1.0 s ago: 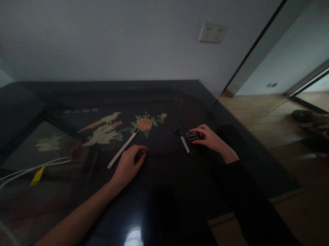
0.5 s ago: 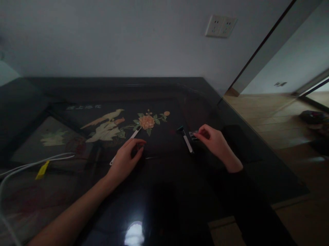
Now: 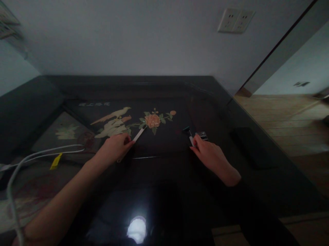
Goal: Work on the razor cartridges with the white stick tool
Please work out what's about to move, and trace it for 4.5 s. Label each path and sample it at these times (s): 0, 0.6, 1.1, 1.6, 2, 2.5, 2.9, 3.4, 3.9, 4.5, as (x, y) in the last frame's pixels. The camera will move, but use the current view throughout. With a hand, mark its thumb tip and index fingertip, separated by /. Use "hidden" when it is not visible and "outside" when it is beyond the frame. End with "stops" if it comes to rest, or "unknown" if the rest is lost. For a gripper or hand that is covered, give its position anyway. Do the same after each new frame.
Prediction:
white stick tool: (133, 141) (174, 144) (179, 144) stops
left hand: (133, 142)/(129, 145) (175, 142)/(176, 136) (180, 142)/(181, 141) (179, 143)/(180, 141) (180, 143)/(180, 140) (180, 143)/(180, 140) (166, 146)/(166, 146) (153, 179)/(143, 187) (153, 182)/(148, 190) (154, 181)/(149, 189)
right hand: (193, 147)/(194, 146) (192, 146)/(192, 146) (192, 146)/(192, 146) (200, 137)/(199, 133) (199, 139)/(196, 132) (198, 139)/(197, 132) (196, 135)/(196, 136) (155, 190)/(165, 195) (156, 188)/(166, 192) (156, 187)/(167, 190)

